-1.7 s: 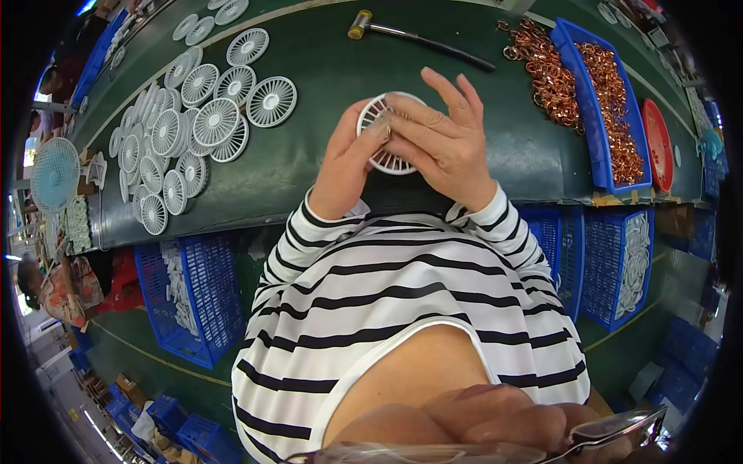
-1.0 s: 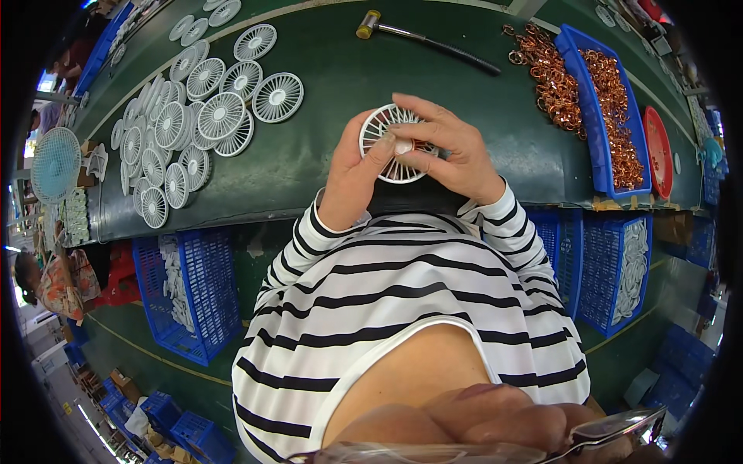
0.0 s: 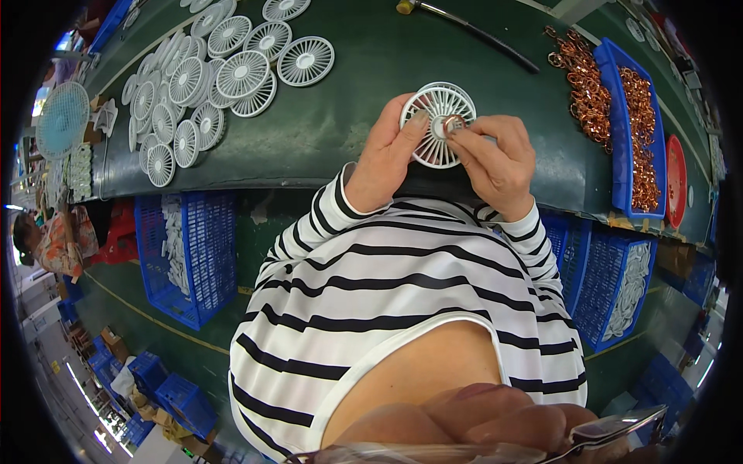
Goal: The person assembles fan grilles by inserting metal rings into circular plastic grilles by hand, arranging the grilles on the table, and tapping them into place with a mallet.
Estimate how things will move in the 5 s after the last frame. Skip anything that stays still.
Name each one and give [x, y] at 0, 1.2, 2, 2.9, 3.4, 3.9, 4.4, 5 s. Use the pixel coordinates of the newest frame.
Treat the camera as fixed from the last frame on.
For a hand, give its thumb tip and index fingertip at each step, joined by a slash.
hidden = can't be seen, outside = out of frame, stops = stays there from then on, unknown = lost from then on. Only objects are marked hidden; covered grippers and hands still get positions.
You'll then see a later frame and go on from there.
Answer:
white round fan grille: [437, 128] [434, 151] [382, 112] stops
white round fan grille: [305, 61] [305, 61] [304, 58] [432, 100] [438, 101] [454, 115] [461, 119] [462, 119]
copper metal ring: [454, 125] [441, 153] hidden hidden hidden hidden hidden hidden
copper metal ring: hidden hidden hidden [492, 101] [446, 103] [459, 115] [475, 123] [470, 122]
left hand: [419, 113]/[432, 101] [435, 148]/[433, 119] [351, 78]/[330, 47] [399, 88]/[410, 80] [427, 125]/[419, 98] [441, 122]/[441, 91] [446, 122]/[446, 95] [455, 130]/[447, 107]
right hand: [451, 145]/[457, 135] [452, 161]/[446, 134] [551, 71]/[559, 73] [492, 114]/[501, 109] [439, 118]/[446, 110] [456, 130]/[463, 115] [470, 137]/[477, 130] [467, 133]/[473, 117]

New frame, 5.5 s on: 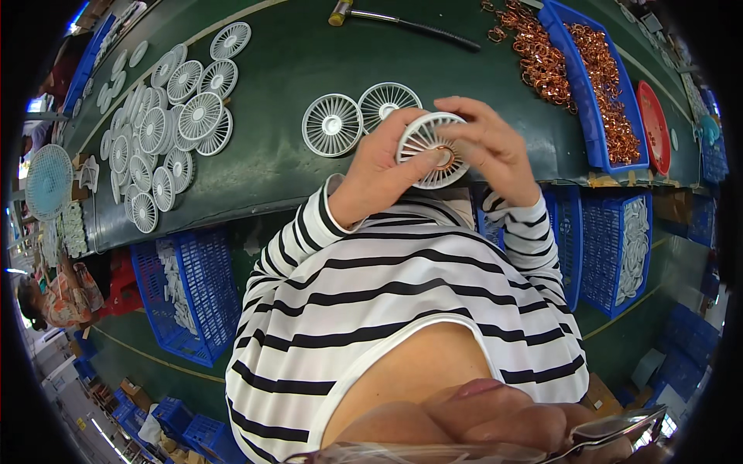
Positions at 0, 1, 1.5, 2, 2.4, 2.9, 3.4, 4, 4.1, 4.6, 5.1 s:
white round fan grille: [434, 150] [459, 120] stops
white round fan grille: [217, 81] [217, 81] [211, 79] [359, 84] [377, 92] [380, 98] [386, 127] [288, 102] [285, 114] [292, 115] [292, 115]
white round fan grille: [201, 116] [201, 116] [201, 116] [201, 116] [201, 116] [201, 116] [201, 116] [201, 116] [201, 116] [197, 116] [253, 101]
copper metal ring: hidden hidden [501, 55] [416, 97] [391, 94] [390, 100] [392, 127] hidden hidden hidden hidden
left hand: [438, 153]/[437, 122] [333, 58]/[320, 35] [216, 65]/[213, 75] [329, 81]/[334, 82] [381, 110]/[366, 93] [382, 115]/[369, 95] [383, 135]/[394, 100] [297, 121]/[282, 96] [305, 129]/[297, 101] [216, 113]/[168, 114] [255, 104]/[244, 106]
right hand: [458, 148]/[441, 133] [510, 56]/[514, 60] [499, 65]/[504, 61] [417, 116]/[421, 107] [393, 107]/[396, 101] [396, 112]/[393, 104] [399, 136]/[397, 114] [498, 49]/[504, 47] [495, 50]/[503, 51] [497, 50]/[505, 53] [441, 85]/[448, 78]

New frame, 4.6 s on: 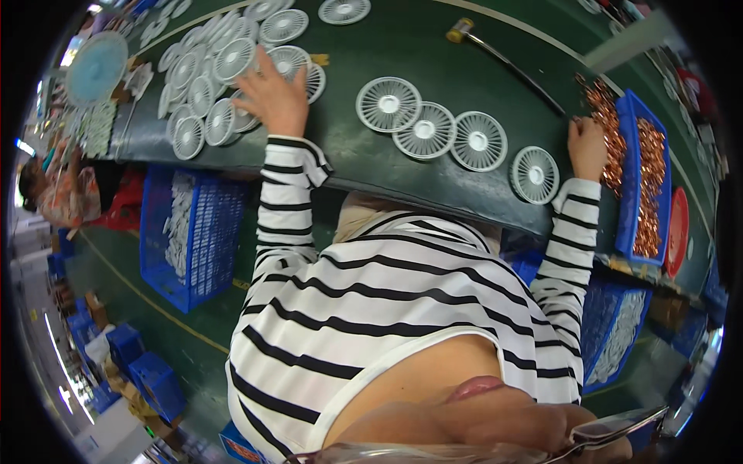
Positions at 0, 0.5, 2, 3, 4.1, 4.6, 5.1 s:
white round fan grille: [284, 65] [364, 75] [471, 156] [362, 73] stops
white round fan grille: hidden [284, 67] [284, 67] [278, 66] [384, 80] [465, 121] [470, 151]
copper metal ring: hidden hidden hidden hidden [568, 110] [474, 126] hidden
left hand: [303, 70]/[256, 49] [365, 78]/[351, 75] [467, 171]/[473, 133] [309, 72]/[279, 55] [367, 90]/[367, 81] [453, 126]/[453, 109] [467, 146]/[472, 120]
right hand: [573, 120]/[578, 125] [533, 136]/[543, 134] [483, 165]/[483, 120] [577, 87]/[587, 98] [559, 121]/[565, 116] [473, 142]/[476, 133] [473, 165]/[473, 142]

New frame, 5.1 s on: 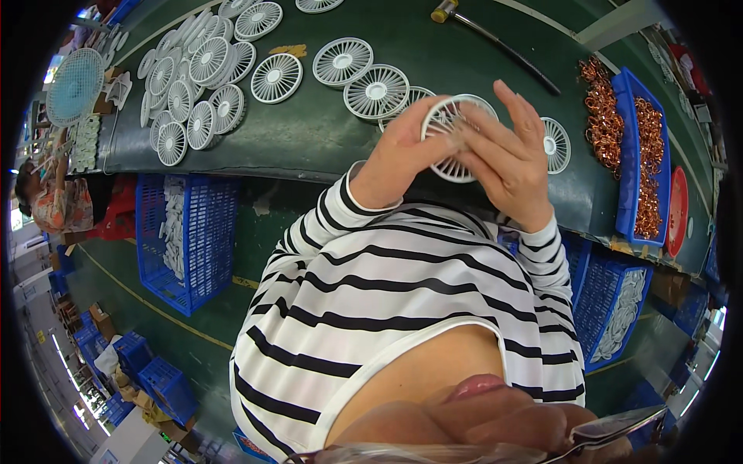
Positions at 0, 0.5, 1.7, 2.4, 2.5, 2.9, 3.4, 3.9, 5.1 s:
white round fan grille: [460, 138] [472, 173] [345, 29] stops
white round fan grille: [319, 3] [319, 3] outside outside outside [448, 73] [463, 85] [474, 139] [315, 8]
copper metal ring: hidden hidden hidden hidden hidden [485, 95] [469, 90] [479, 154] hidden
left hand: [457, 133]/[461, 104] [466, 189]/[488, 146] [338, 2]/outside outside outside [416, 64]/[420, 58] [446, 105]/[439, 81] [476, 147]/[476, 106] [330, 16]/outside
right hand: [465, 152]/[463, 128] [482, 178]/[481, 151] [567, 72]/[575, 79] [562, 88]/[569, 91] [560, 84]/[564, 86] [476, 119]/[490, 109] [464, 102]/[472, 90] [482, 149]/[481, 116] [538, 369]/[534, 399]

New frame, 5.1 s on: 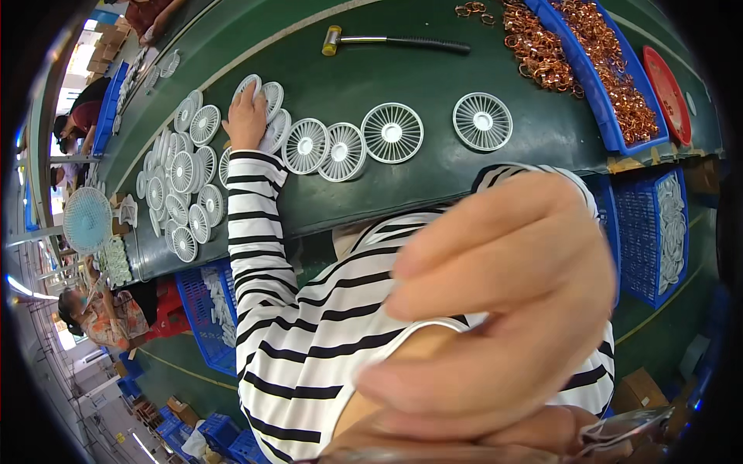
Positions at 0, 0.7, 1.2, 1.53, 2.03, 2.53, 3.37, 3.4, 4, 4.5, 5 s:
white round fan grille: [340, 152] [340, 152] [340, 152] [340, 152] [340, 152] [340, 152] [362, 155] [368, 156] [375, 151] [373, 107] [373, 107]
white round fan grille: [392, 132] [392, 132] [392, 132] [392, 132] [403, 132] [418, 139] [421, 103] stops
white round fan grille: [305, 146] [305, 146] [305, 146] [305, 146] [305, 146] [305, 146] [305, 146] [305, 146] [305, 146] [308, 141] [337, 156]
yellow-headed mallet with black handle: [395, 42] [418, 37] [569, 144] [563, 143] [516, 176] [480, 164] [470, 149] [475, 143] [429, 162] [434, 176] [419, 161]
left hand: [261, 94]/[253, 80] [476, 159]/[466, 101] [497, 144]/[482, 81] [497, 146]/[475, 77] [428, 149]/[415, 73] [436, 160]/[406, 83] [384, 178]/[364, 111] [395, 179]/[373, 111] [404, 176]/[363, 109] [328, 155]/[305, 105] [372, 173]/[336, 113]
right hand: [410, 362]/[392, 393] [436, 49]/[448, 45] [586, 208]/[579, 194] [569, 204]/[568, 186] [549, 219]/[543, 197] [526, 203]/[521, 176] [515, 194]/[507, 172] [520, 189]/[511, 167] [480, 197]/[469, 172] [482, 201]/[472, 181] [467, 190]/[454, 165]

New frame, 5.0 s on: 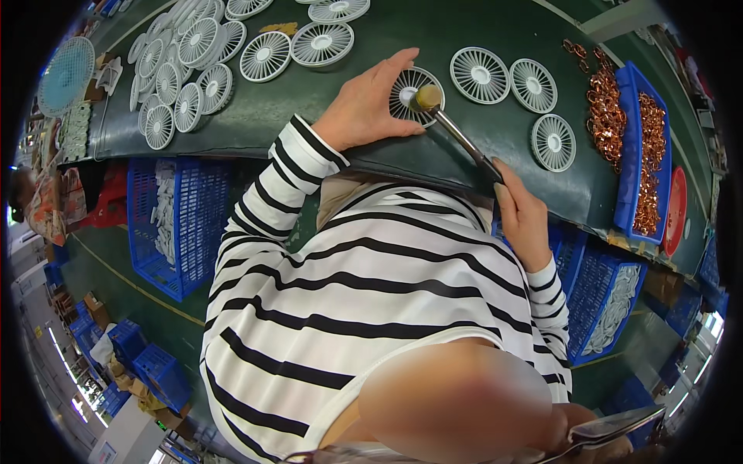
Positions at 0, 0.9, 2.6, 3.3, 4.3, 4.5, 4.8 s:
white round fan grille: [479, 75] [479, 75] [479, 75] [479, 75] [497, 90] [480, 25] outside
white round fan grille: [533, 86] [533, 86] [533, 86] [533, 86] [533, 86] [513, 4] outside
white round fan grille: [554, 143] [554, 143] [554, 143] [554, 143] [547, 127] [523, 43] outside
white round fan grille: [413, 97] [428, 41] [428, 41] [428, 41] [428, 41] outside outside
white round fan grille: [322, 43] [344, 54] [466, 6] [466, 6] [466, 6] outside outside
white round fan grille: [339, 9] [339, 9] [375, 71] [406, 19] [406, 19] outside outside
white round fan grille: outside outside outside [352, 53] [433, 97] [429, 20] outside
yellow-headed mallet with black handle: [464, 142] [456, 123] [414, 89] [468, 67] [501, 128] [470, 49] outside
left hand: [417, 130]/[416, 53] [368, 71]/[324, 21] [385, 96]/[361, 35] [371, 80]/[343, 4] [430, 136]/[441, 87] [444, 50]/[438, 7] outside
right hand: [499, 192]/[498, 164] [497, 168]/[496, 147] [461, 130]/[455, 106] [505, 126]/[503, 101] [521, 151]/[539, 148] [499, 66]/[518, 61] outside

